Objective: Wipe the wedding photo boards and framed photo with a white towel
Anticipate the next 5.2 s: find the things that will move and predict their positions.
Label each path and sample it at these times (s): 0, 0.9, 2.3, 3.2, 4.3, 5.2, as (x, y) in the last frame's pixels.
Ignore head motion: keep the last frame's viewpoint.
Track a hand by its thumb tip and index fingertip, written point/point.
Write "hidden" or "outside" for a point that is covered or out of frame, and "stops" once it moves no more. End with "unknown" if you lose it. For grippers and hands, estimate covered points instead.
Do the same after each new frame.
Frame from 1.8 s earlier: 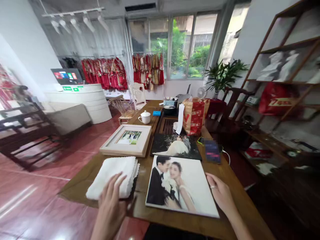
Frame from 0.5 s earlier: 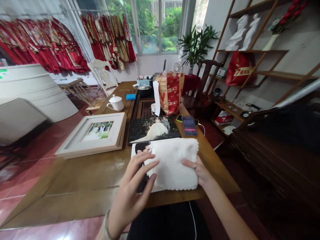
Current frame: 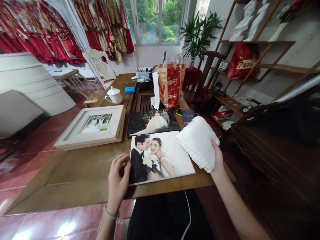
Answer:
white towel: (199, 143) (193, 138) (184, 143) (178, 137) (182, 156) (174, 157)
left hand: (130, 163)/(130, 157) (132, 161)/(132, 153) (136, 163)/(133, 151) (139, 164)/(137, 150) (139, 164)/(136, 150) (142, 160)/(144, 147)
right hand: (211, 139)/(200, 138) (205, 134)/(195, 134) (184, 155)/(178, 143) (181, 148)/(173, 136) (180, 169)/(172, 154) (170, 173)/(163, 156)

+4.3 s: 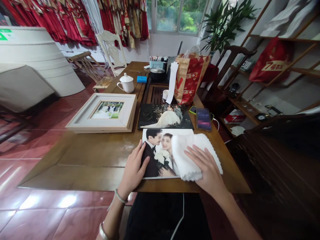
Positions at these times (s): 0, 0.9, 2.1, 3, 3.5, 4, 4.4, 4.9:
white towel: (195, 157) (187, 156) (190, 164) (186, 163) (166, 131) (169, 161) (192, 144) (176, 168)
left hand: (149, 158)/(147, 143) (153, 154)/(157, 141) unknown
right hand: (191, 170)/(184, 152) (181, 172)/(176, 153) (190, 182)/(178, 163) (188, 183)/(169, 161) (164, 146)/(151, 133) (168, 182)/(151, 161) (187, 156)/(176, 139) (175, 190)/(156, 171)

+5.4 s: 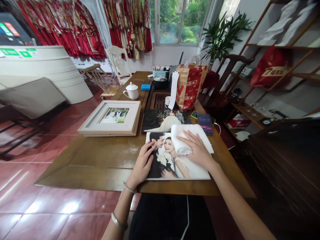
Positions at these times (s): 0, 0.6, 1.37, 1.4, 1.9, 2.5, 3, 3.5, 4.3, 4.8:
white towel: (190, 139) (199, 174) (186, 135) (187, 137) (193, 170) (181, 145) (183, 163) (177, 139) (180, 142) (182, 166)
right hand: (186, 151)/(178, 138) (198, 194)/(182, 172) (178, 146)/(173, 134) (178, 148)/(173, 135) (187, 189)/(176, 168) (176, 158)/(165, 141) (185, 184)/(165, 159) (170, 153)/(162, 136) (176, 156)/(164, 139) (180, 188)/(160, 164)

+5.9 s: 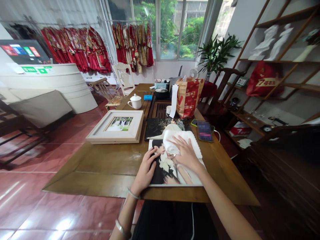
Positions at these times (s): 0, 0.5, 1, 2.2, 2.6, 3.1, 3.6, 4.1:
white towel: (181, 144) (182, 176) (181, 155) (195, 176) (193, 152) (193, 164) (192, 149) (191, 151)
right hand: (172, 155)/(167, 141) (185, 204)/(162, 179) (177, 171)/(165, 151) (192, 196)/(175, 173) (188, 165)/(178, 150) (192, 183)/(176, 160) (183, 160)/(178, 145) (183, 164)/(176, 149)

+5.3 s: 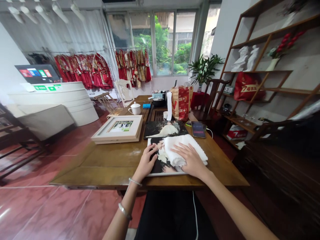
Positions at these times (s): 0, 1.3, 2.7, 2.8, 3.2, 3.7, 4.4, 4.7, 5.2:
white towel: (184, 150) (186, 148) (184, 143) (183, 144) (185, 154) (184, 144) (185, 144) (184, 152) (183, 140)
right hand: (182, 164)/(170, 150) (177, 159)/(172, 146) (176, 154)/(172, 144) (175, 154)/(171, 144) (187, 170)/(172, 154) (176, 154)/(172, 144) (177, 154)/(171, 141) (180, 165)/(169, 149) (176, 149)/(171, 137)

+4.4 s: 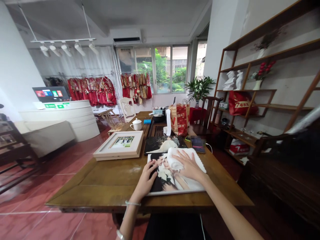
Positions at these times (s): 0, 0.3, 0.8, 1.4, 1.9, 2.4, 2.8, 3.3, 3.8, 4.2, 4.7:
white towel: (185, 159) (185, 168) (183, 155) (182, 177) (162, 153) (175, 165) (179, 185) (177, 159) (188, 176) (179, 159) (186, 179)
left hand: (156, 172)/(159, 164) (156, 172)/(159, 163) (156, 172)/(159, 163) (156, 172)/(159, 164) (156, 172)/(159, 164) (153, 166)/(157, 161) (155, 167)/(158, 162) (155, 170)/(158, 162) stops
right hand: (178, 170)/(172, 156) (181, 182)/(169, 165) (177, 165)/(172, 152) (186, 196)/(167, 175) (158, 161)/(151, 152) (169, 179)/(160, 163) (179, 209)/(160, 185) (168, 169)/(165, 157) (190, 197)/(171, 176) (170, 168)/(166, 157) (188, 200)/(169, 179)

